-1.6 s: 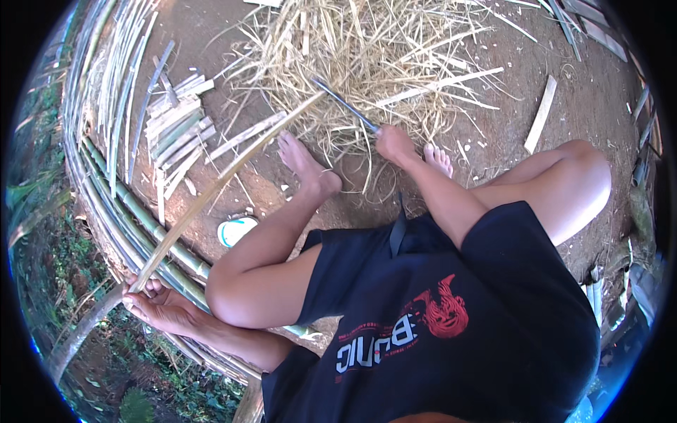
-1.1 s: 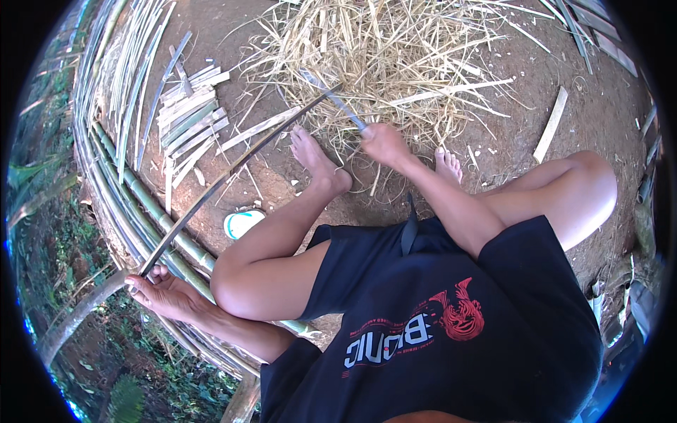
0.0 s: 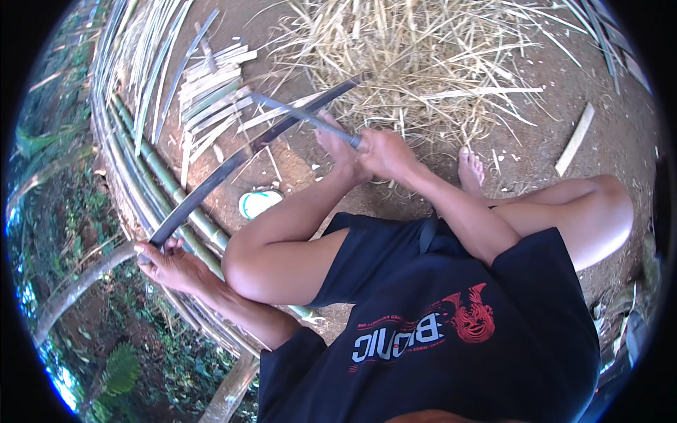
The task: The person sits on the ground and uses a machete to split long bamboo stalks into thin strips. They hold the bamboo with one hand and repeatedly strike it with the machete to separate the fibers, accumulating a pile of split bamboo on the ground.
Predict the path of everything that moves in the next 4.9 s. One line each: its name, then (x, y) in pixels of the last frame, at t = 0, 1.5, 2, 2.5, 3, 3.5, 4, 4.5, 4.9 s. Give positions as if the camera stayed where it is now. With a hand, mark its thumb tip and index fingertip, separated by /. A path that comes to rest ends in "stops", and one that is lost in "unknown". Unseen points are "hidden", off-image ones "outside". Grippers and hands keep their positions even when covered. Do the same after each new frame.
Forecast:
machete: (312, 119) (321, 119) (345, 105) (318, 121) (294, 144) (322, 129) (402, 96) (354, 101) (334, 104)
right hand: (365, 152)/(367, 148) (373, 144)/(374, 145) (391, 136)/(391, 138) (375, 146)/(373, 146) (361, 163)/(356, 156) (377, 152)/(377, 150) (427, 127)/(429, 131) (394, 135)/(397, 136) (377, 143)/(381, 145)

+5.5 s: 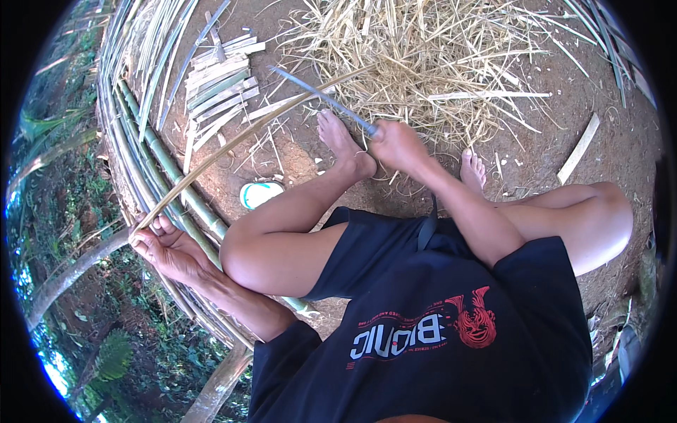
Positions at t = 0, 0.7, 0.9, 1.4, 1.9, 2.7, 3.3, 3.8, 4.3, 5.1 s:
machete: (330, 102) (327, 114) (294, 136) (356, 95) (352, 94) (311, 119) (367, 91) (374, 87) (362, 92) (310, 118)
long split bamboo strip: (235, 142) (242, 140) (241, 139) (242, 135) (248, 133) (243, 139) (245, 140) stops
right hand: (373, 141)/(375, 138) (376, 144)/(376, 139) (366, 158)/(365, 153) (394, 124)/(395, 124) (401, 123)/(403, 126) (357, 152)/(358, 149) (399, 131)/(398, 130) (405, 128)/(404, 131) (397, 130)/(398, 134) (366, 150)/(365, 146)

